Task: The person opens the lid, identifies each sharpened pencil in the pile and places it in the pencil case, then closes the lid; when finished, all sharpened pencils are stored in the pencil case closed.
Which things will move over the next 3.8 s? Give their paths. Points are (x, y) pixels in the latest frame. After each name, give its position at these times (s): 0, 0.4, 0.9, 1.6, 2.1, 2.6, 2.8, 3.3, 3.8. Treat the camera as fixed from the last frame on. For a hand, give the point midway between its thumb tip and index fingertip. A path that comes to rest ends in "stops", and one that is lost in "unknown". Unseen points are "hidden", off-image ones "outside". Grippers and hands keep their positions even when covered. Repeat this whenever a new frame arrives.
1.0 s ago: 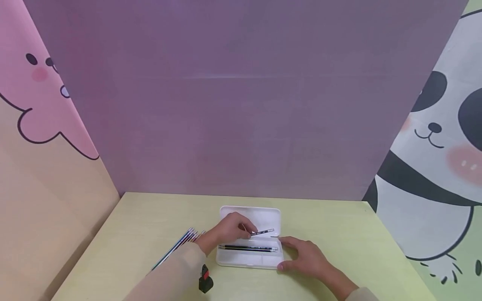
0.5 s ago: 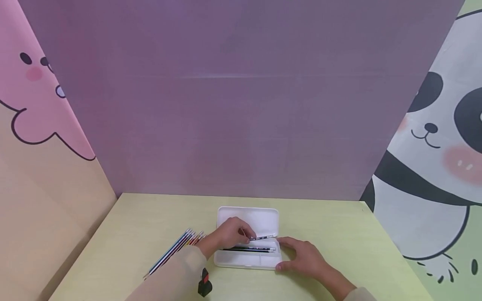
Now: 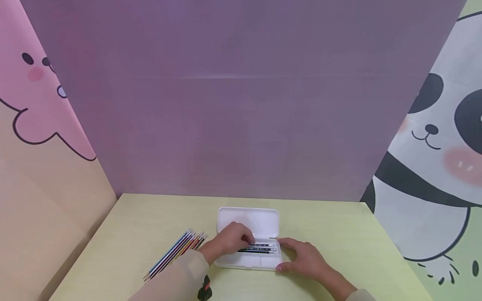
left hand: (260, 241) (259, 243) (256, 243) (241, 231) (205, 225) (188, 234) stops

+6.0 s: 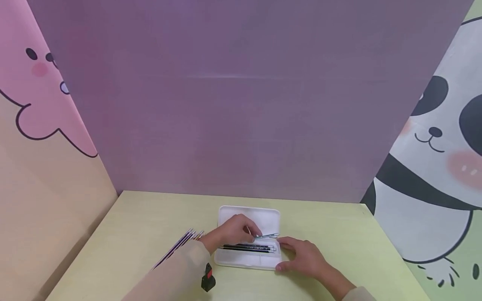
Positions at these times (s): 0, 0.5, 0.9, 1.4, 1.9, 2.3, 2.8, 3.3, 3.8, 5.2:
dark purple pencils: (170, 253) (170, 253) (170, 253) (170, 253) (170, 253) (170, 253) (170, 253) (170, 253) (169, 249) (186, 232)
left hand: (266, 235) (261, 243) (261, 244) (261, 242) (244, 233) (203, 225) (190, 235) (189, 238) (190, 237) (205, 225)

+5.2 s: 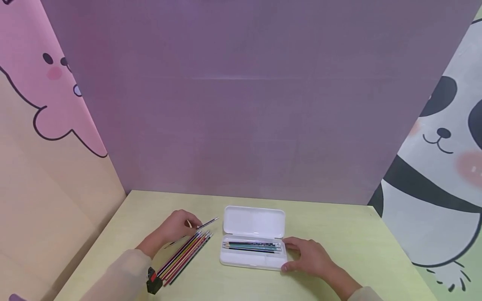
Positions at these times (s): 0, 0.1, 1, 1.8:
dark purple pencils: (192, 232) (201, 229) (257, 240) (254, 244)
left hand: (211, 225) (218, 224) (270, 235) (266, 244)

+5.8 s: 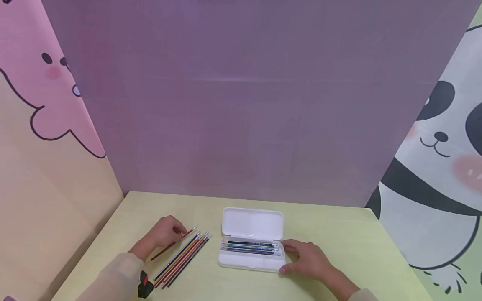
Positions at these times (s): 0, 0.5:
red pencil: (173, 244) (190, 232)
left hand: (196, 233) (213, 223)

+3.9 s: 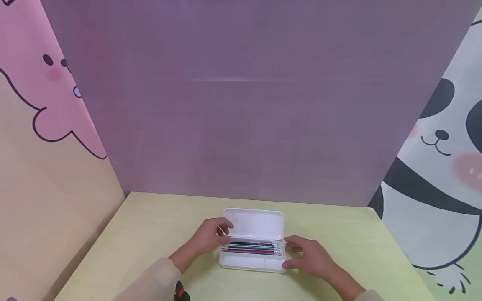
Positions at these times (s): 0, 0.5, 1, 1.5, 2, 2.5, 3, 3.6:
white pencil case: (253, 242) (253, 242) (253, 243) (253, 243) (254, 246) (254, 252) stops
left hand: (242, 231) (230, 236) (231, 236) (232, 234) (231, 236) (234, 236) (233, 241) (234, 245)

